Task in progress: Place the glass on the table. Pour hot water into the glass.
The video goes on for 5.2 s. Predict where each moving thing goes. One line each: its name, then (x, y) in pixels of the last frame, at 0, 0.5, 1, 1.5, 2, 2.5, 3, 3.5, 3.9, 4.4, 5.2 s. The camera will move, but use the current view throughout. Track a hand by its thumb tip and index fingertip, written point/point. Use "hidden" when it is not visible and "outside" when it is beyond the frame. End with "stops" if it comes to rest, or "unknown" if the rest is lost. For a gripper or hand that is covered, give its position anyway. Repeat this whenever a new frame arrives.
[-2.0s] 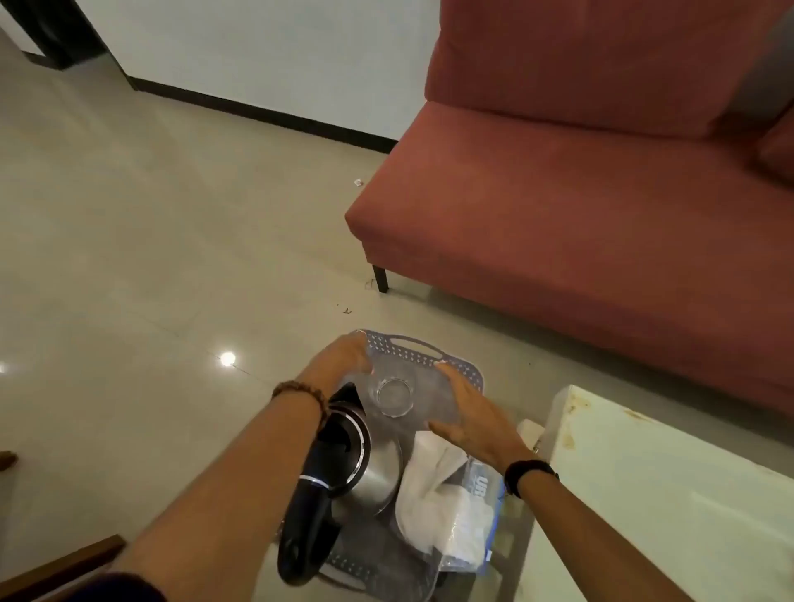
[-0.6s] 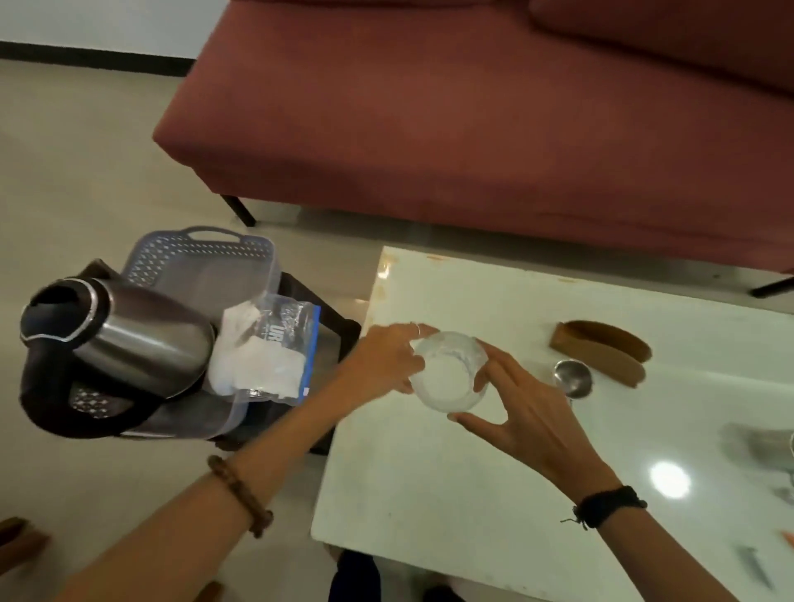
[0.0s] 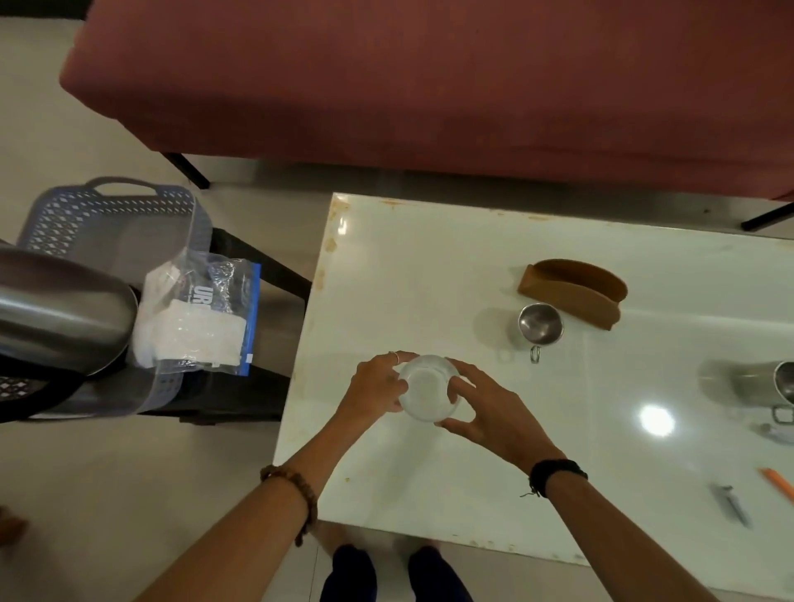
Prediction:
steel electric kettle with black handle: (60, 317) (60, 317) (60, 317) (60, 317) (9, 290) outside (322, 469) (545, 499) (529, 486) (521, 468) (525, 477)
left hand: (400, 389)/(417, 361) (393, 383)/(408, 354) (276, 416)/(277, 393) outside outside outside (287, 522)/(234, 464) (436, 432)/(389, 359) (445, 411)/(406, 347) stops
right hand: (437, 422)/(452, 399) (431, 415)/(445, 393) (309, 455)/(323, 408) outside outside outside outside outside (532, 516)/(594, 592) (486, 450)/(530, 519) (477, 452)/(527, 534)

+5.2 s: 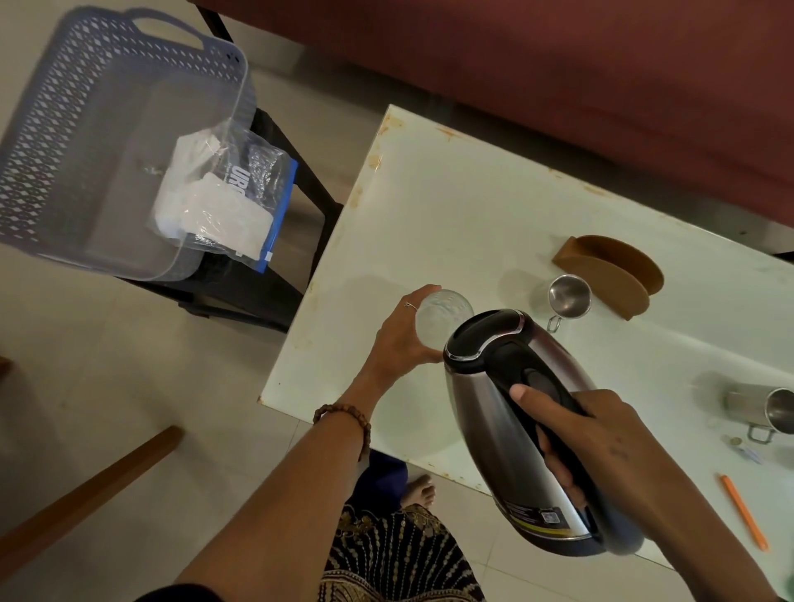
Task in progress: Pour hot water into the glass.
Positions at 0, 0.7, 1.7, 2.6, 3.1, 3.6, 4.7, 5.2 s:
steel electric kettle with black handle: (531, 428) (545, 452) hidden hidden hidden hidden hidden (532, 478)
right hand: (509, 394)/(550, 472) (520, 410)/(571, 497) unknown

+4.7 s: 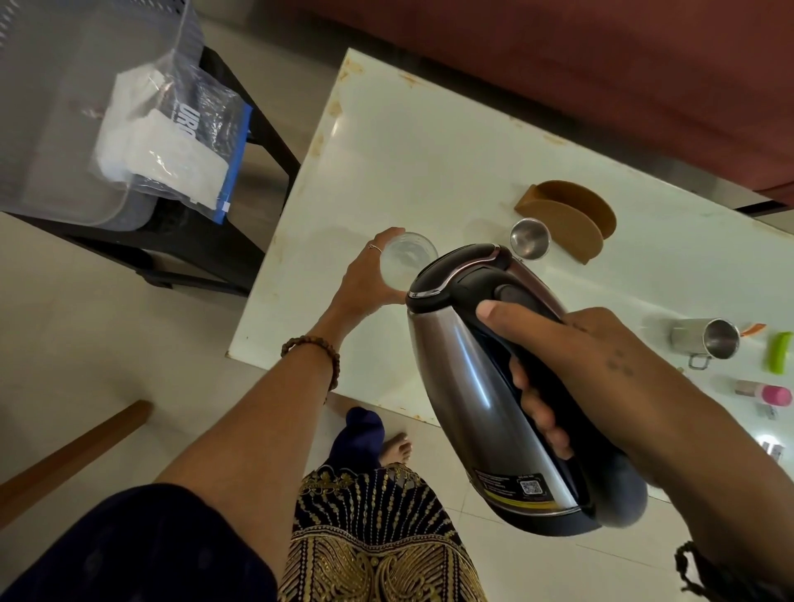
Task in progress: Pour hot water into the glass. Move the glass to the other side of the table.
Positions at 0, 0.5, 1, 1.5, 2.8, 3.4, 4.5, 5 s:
clear drinking glass: (407, 261) (407, 256) (413, 263) (420, 271) (420, 271) (420, 271) (399, 269) (435, 295)
steel electric kettle with black handle: hidden (489, 369) (379, 334) (69, 143) outside outside stops
left hand: (422, 289)/(402, 231) (422, 288)/(402, 229) (272, 271)/(283, 256) outside outside outside (402, 306)/(402, 238) (443, 330)/(446, 266)

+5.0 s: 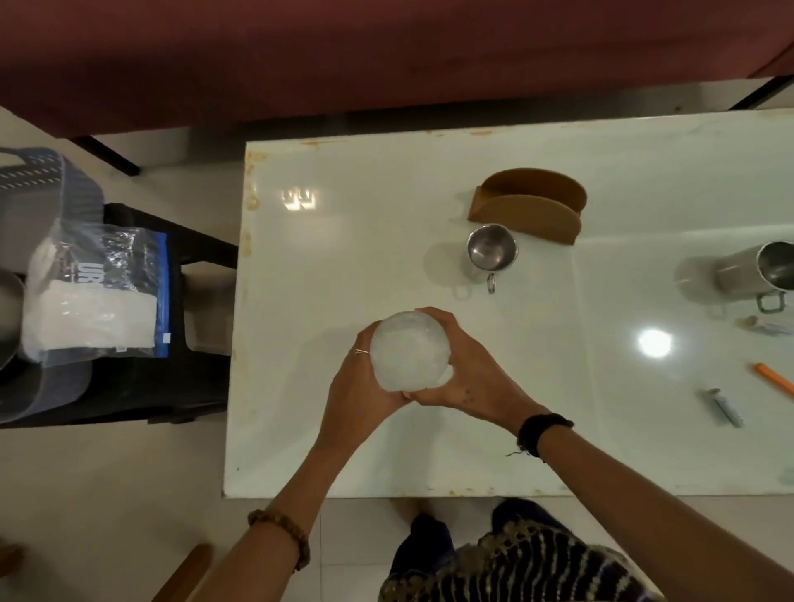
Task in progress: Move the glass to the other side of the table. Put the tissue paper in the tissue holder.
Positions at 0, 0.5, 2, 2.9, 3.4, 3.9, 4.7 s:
clear drinking glass: (411, 351) (687, 283) (740, 165) hidden hidden hidden (753, 169)
clear zip bag with blue seal: (99, 295) (99, 295) (99, 295) (99, 295) (114, 285) (147, 296) (418, 351)
left hand: (429, 391)/(398, 323) (712, 328)/(679, 251) (752, 196)/(693, 155) (160, 369)/(152, 348) (91, 346)/(86, 302) outside/(15, 267) (389, 310)/(402, 312)
right hand: (402, 392)/(411, 310) (706, 328)/(723, 236) (750, 193)/(772, 126) (184, 345)/(182, 343) (110, 372)/(95, 303) (129, 312)/(123, 283) (407, 320)/(411, 321)

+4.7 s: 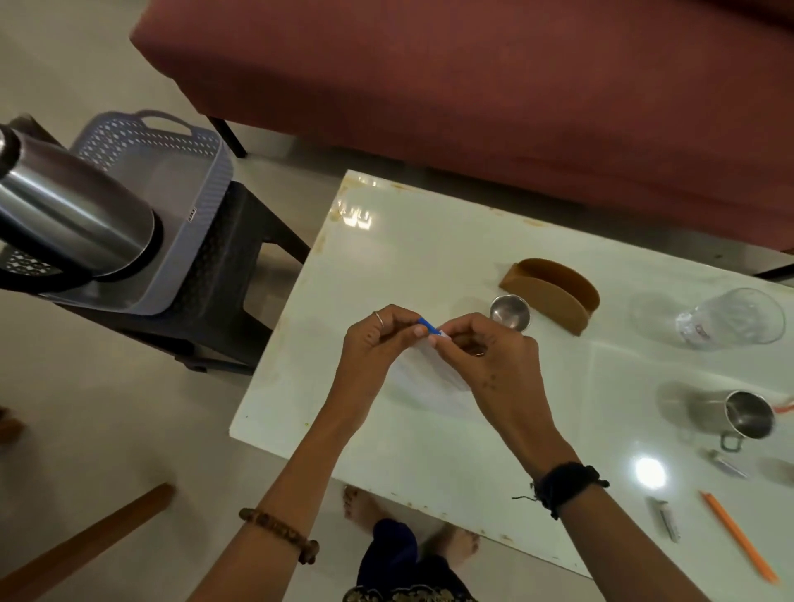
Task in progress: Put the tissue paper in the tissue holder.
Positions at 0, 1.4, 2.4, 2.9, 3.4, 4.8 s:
clear zip bag with blue seal: (428, 366) (418, 416) (419, 421) (412, 422) (435, 408) (492, 406)
white tissue paper: hidden hidden hidden hidden (481, 396) (537, 398)
left hand: (421, 325)/(431, 329) (474, 407)/(466, 409) (455, 419)/(456, 421) (454, 410)/(457, 415) (465, 400)/(466, 406) (503, 348)/(543, 352)
right hand: (432, 335)/(435, 336) (480, 417)/(471, 414) (491, 421)/(477, 395) (456, 399)/(468, 396) (484, 404)/(491, 402) (544, 366)/(556, 348)

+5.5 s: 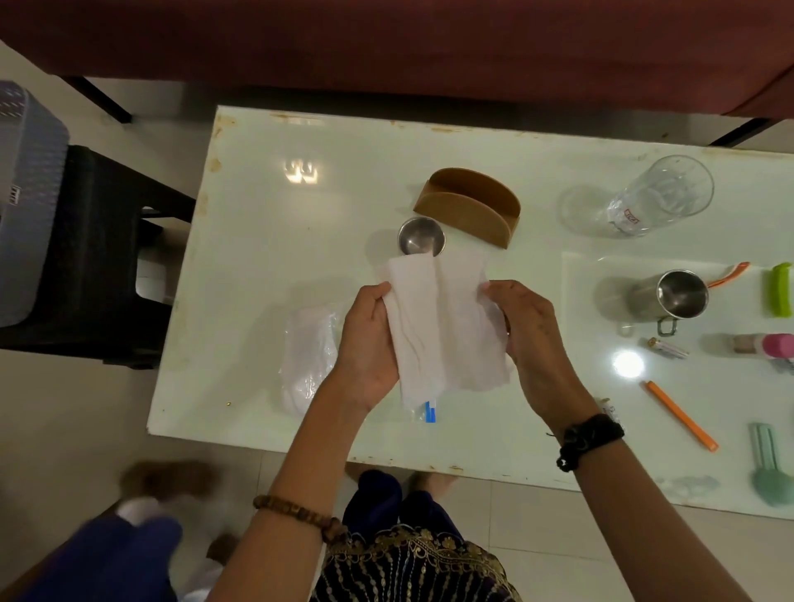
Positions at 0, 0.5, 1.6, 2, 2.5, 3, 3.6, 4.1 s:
white tissue paper: (444, 325) (433, 325) (427, 328) (402, 325) (407, 306) (432, 309) (455, 280) (486, 176)
left hand: (393, 286)/(429, 280) (394, 289)/(434, 283) (395, 329)/(408, 317) (394, 298)/(425, 267) (396, 275)/(417, 254) (399, 265)/(429, 255) (428, 238)/(418, 192) (460, 171)/(458, 155)
right hand: (483, 284)/(471, 302) (465, 288)/(474, 307) (463, 315)/(462, 268) (447, 383)/(412, 328) (432, 372)/(404, 327) (482, 325)/(465, 292) (504, 297)/(491, 271) (524, 197)/(519, 194)

